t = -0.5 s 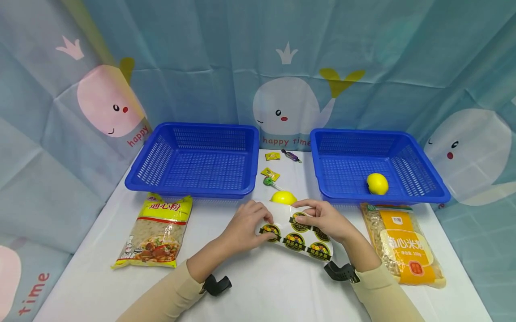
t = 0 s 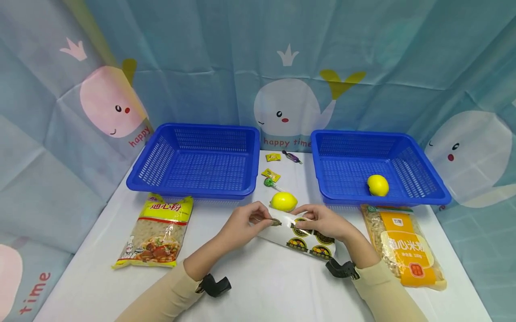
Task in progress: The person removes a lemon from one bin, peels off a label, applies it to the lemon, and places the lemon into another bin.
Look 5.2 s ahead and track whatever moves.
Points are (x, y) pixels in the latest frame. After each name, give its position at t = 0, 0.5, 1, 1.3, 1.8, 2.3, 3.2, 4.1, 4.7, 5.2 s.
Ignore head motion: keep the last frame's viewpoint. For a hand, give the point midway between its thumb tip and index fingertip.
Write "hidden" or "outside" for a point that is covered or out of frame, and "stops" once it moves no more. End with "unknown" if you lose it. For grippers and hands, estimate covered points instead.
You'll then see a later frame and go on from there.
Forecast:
yellow lemon: (284, 201) (284, 201) (284, 201) (284, 201) (282, 203) (287, 209) (281, 217) (285, 214) stops
right hand: (289, 223) (290, 227) (291, 219) (282, 203) (272, 200) (282, 199) (276, 206) stops

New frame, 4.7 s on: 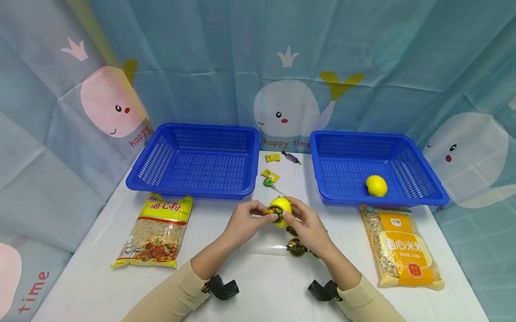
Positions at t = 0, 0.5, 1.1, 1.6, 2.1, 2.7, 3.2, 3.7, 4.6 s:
round black and gold sticker: (274, 214) (276, 214) (280, 215) (283, 214) (284, 214) (286, 213) (286, 215) (288, 216) (291, 216)
left hand: (269, 217) (269, 218) (271, 218) (272, 217) (271, 217) (271, 211) (279, 214) stops
right hand: (279, 206) (279, 205) (279, 206) (279, 205) (282, 205) (285, 203) (287, 204) (331, 188) (429, 177)

